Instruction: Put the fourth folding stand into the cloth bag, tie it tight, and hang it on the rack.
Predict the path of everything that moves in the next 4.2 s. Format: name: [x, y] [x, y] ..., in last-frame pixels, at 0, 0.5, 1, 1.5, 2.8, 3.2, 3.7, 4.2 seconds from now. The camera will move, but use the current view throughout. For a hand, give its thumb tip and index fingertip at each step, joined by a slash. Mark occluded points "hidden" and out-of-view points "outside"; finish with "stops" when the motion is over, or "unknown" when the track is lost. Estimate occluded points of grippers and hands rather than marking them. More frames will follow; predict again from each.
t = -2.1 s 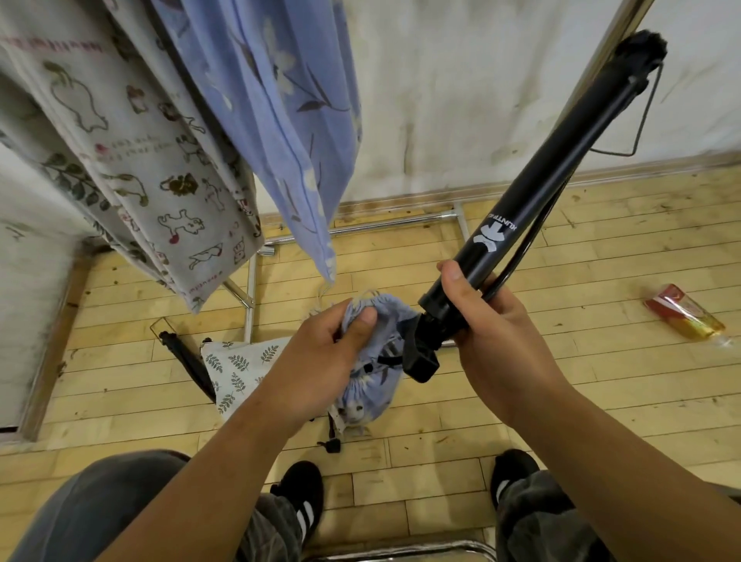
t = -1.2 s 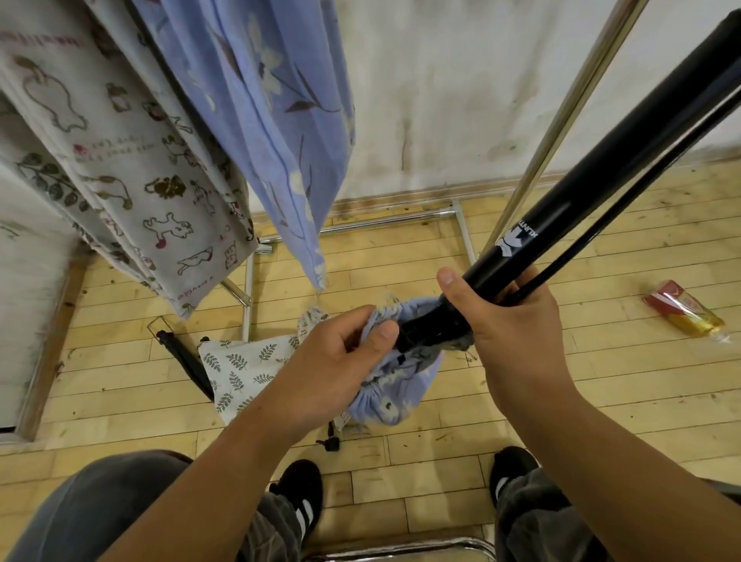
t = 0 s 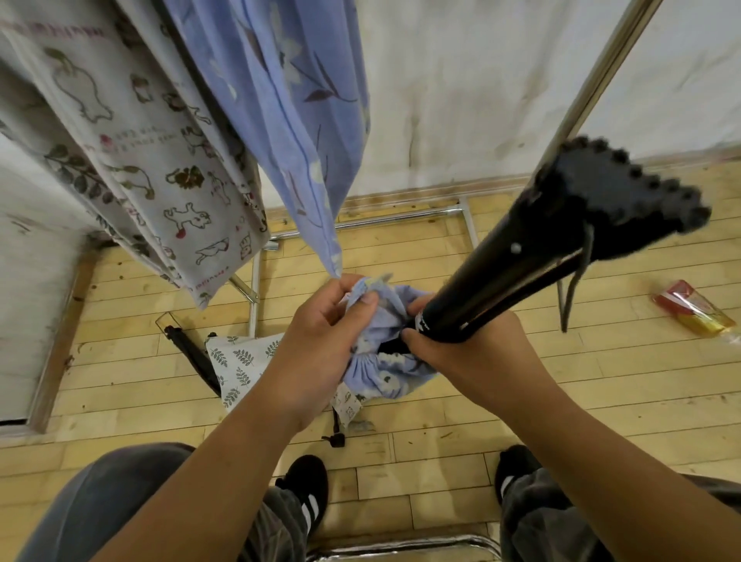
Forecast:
black folding stand: [504, 264] [461, 253] [440, 276] [462, 263] [406, 293] [360, 314] [384, 314] [418, 305]
blue floral drawstring bag: [387, 345] [392, 352] [389, 348] [394, 354] [390, 366] [391, 369] [402, 367] [392, 351]
left hand: [377, 295]/[388, 288] [379, 297]/[391, 297] [375, 290]/[379, 287] [376, 299]/[388, 309] [362, 292]/[382, 291] [356, 290]/[362, 304] [373, 313]/[392, 316] [370, 298]/[387, 299]
right hand: [408, 332]/[408, 316] [396, 336]/[417, 315] [396, 323]/[418, 295] [406, 305]/[418, 291] [392, 347]/[391, 296] [377, 381]/[361, 303] [380, 358]/[381, 307] [387, 339]/[398, 295]

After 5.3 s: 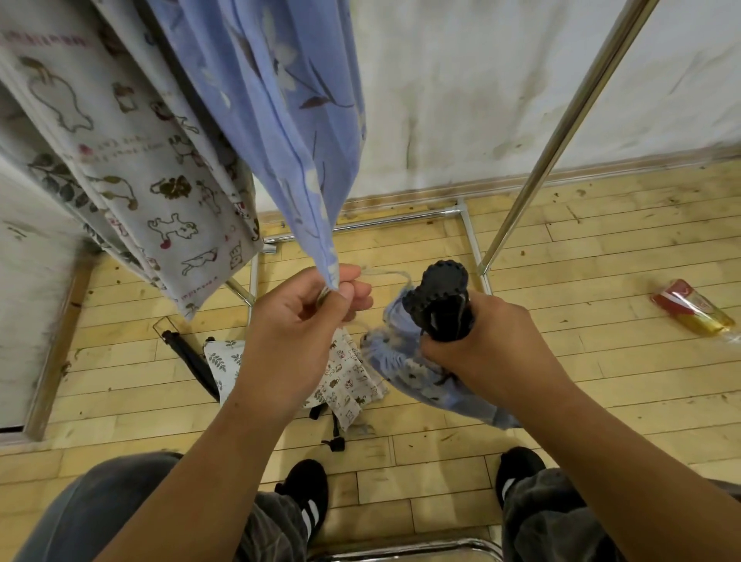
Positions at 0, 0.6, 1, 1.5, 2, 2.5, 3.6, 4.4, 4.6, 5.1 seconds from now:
black folding stand: [440, 304] [435, 316] [411, 338] [362, 320] [359, 316] [352, 297] [353, 302] [370, 328] [369, 334] [352, 292]
blue floral drawstring bag: [423, 369] [427, 374] [433, 394] [405, 361] [405, 328] [406, 323] [402, 325] [404, 357] [407, 364] [423, 415]
left hand: [344, 290]/[359, 274] [385, 322]/[404, 266] [445, 383]/[446, 282] [374, 322]/[375, 285] [364, 311]/[372, 295] [352, 307]/[378, 304] [394, 324]/[386, 333] [395, 317]/[397, 327] [399, 324]/[399, 333] [404, 356]/[396, 358]
right hand: [425, 335]/[448, 339] [425, 341]/[444, 344] [408, 356]/[420, 347] [424, 360]/[406, 286] [421, 303]/[411, 284] [426, 288]/[407, 285] [383, 349]/[378, 296] [393, 327]/[383, 283] [395, 332]/[381, 280] [396, 352]/[372, 321]

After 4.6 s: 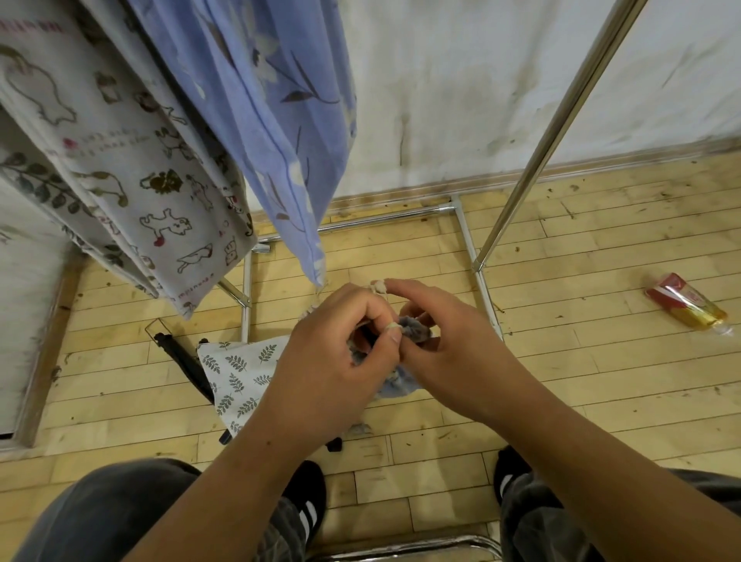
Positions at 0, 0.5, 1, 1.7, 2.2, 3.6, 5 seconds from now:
black folding stand: [364, 336] [346, 293] [313, 292] [326, 315] [376, 276] [366, 300] [410, 318]
blue floral drawstring bag: [403, 365] [420, 417] [424, 396] [423, 400] [406, 407] [395, 398] [419, 376]
left hand: [395, 325]/[394, 334] [400, 357]/[392, 360] [375, 336]/[385, 323] [326, 317]/[302, 266] [353, 314]/[344, 288] [380, 311]/[381, 262] [376, 338]/[408, 295]
right hand: [391, 332]/[376, 280] [392, 353]/[367, 322] [389, 333]/[391, 345] [377, 333]/[390, 355] [379, 339]/[387, 363] [388, 315]/[383, 341] [410, 284]/[400, 310]

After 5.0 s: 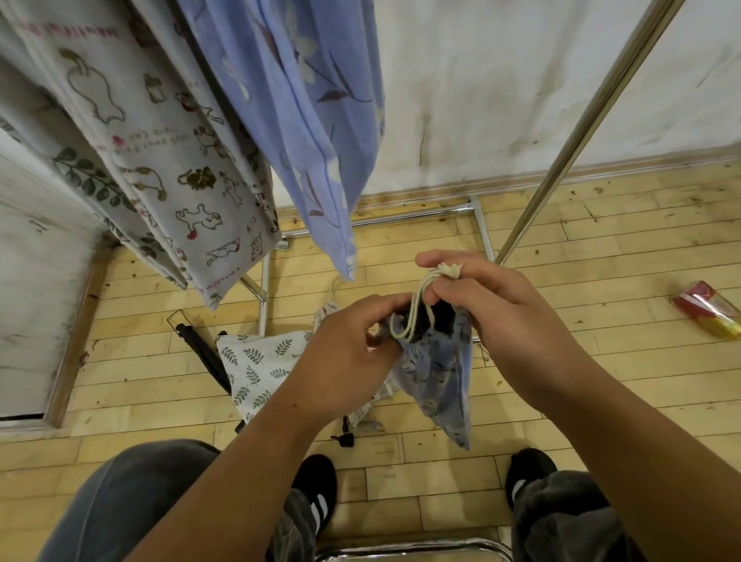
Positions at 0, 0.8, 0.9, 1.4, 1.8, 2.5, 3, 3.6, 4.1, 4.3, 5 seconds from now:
black folding stand: [431, 316] [448, 331] [449, 337] [466, 329] [448, 316] [411, 304] [404, 311] [415, 343] [405, 323] [403, 313] [404, 333]
blue floral drawstring bag: [438, 373] [435, 372] [444, 377] [445, 400] [442, 392] [420, 361] [416, 365] [425, 373] [418, 390] [429, 361] [405, 362]
left hand: [395, 335]/[428, 294] [406, 340]/[424, 323] [413, 348]/[429, 328] [434, 365]/[433, 283] [410, 351]/[409, 325] [404, 342]/[416, 267] [409, 344]/[413, 280] [463, 373]/[444, 285] [439, 351]/[434, 310] [435, 342]/[420, 290] [436, 351]/[424, 296]
right hand: [432, 282]/[422, 308] [437, 318]/[467, 328] [443, 319]/[466, 331] [405, 356]/[450, 351] [407, 326]/[450, 340] [437, 279]/[424, 293] [429, 307]/[402, 295] [414, 283]/[387, 279] [419, 283]/[383, 276] [427, 304]/[415, 267] [409, 292]/[421, 343]

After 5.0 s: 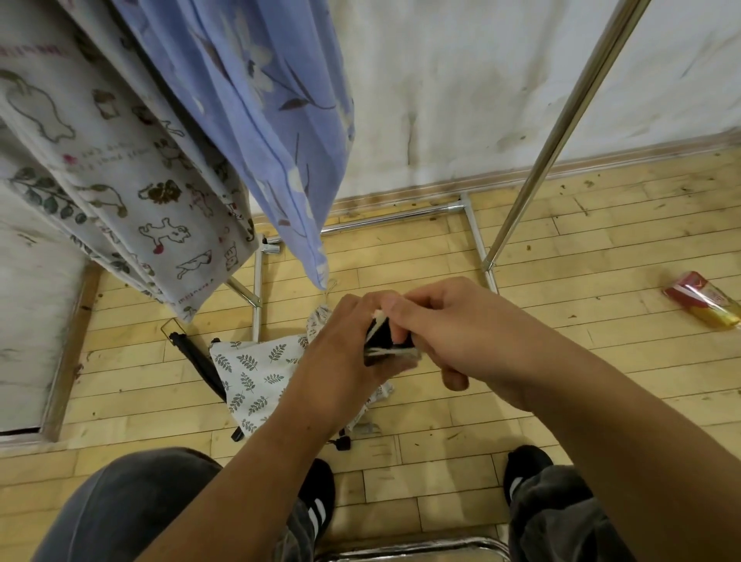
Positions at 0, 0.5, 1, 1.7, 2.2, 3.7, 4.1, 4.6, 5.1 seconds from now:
black folding stand: [387, 338] [376, 348] [380, 345] [376, 340] [383, 324] [382, 322] [383, 303] [397, 305] [431, 288]
blue floral drawstring bag: [387, 369] [388, 396] [386, 396] [383, 396] [376, 355] hidden hidden [428, 381] [406, 390]
left hand: [419, 355]/[405, 300] [404, 360]/[396, 341] [408, 352]/[404, 324] [418, 362]/[411, 350] [417, 352]/[414, 293] [426, 348]/[400, 292] [391, 325]/[386, 275] [378, 270]/[399, 273] [413, 193]/[461, 254]
right hand: [387, 298]/[400, 349] [370, 290]/[370, 330] [368, 285]/[346, 338] [372, 279]/[359, 307] [381, 272]/[360, 318] [380, 245]/[356, 298] [389, 236]/[335, 254] [388, 279]/[343, 247] [444, 234]/[394, 215]

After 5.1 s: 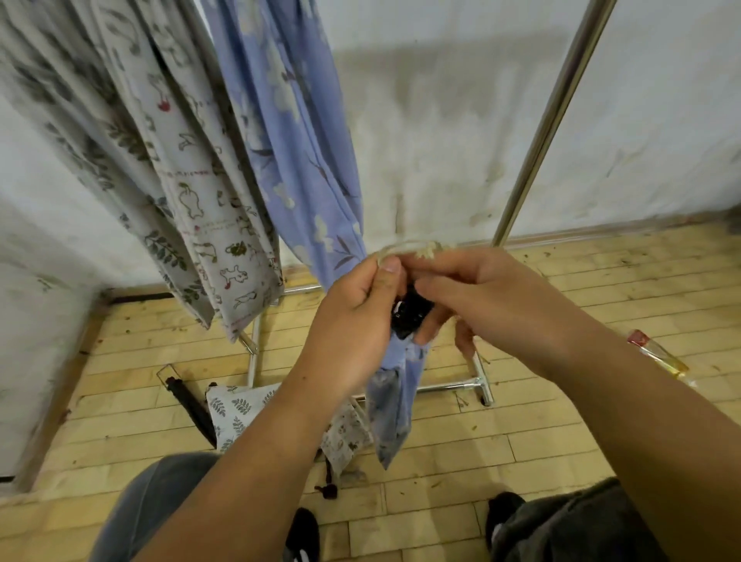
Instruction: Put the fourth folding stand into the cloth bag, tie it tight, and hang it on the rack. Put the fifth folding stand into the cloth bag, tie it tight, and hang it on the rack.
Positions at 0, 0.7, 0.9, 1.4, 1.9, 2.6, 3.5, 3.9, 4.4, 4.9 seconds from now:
black folding stand: [410, 313] [454, 231] [428, 203] [407, 100] outside outside outside outside stops
blue floral drawstring bag: [394, 394] [427, 371] [420, 351] [416, 304] [402, 181] [397, 95] [381, 158] [379, 145] stops
left hand: [399, 255]/[426, 290] [440, 111]/[467, 189] [411, 73]/[421, 163] outside/[388, 2] outside outside outside outside [306, 100]/[319, 83] [261, 258]/[277, 259]
right hand: [417, 279]/[388, 267] [495, 162]/[471, 175] [494, 95]/[464, 137] outside outside outside outside outside [372, 90]/[362, 130] [312, 276]/[307, 293]

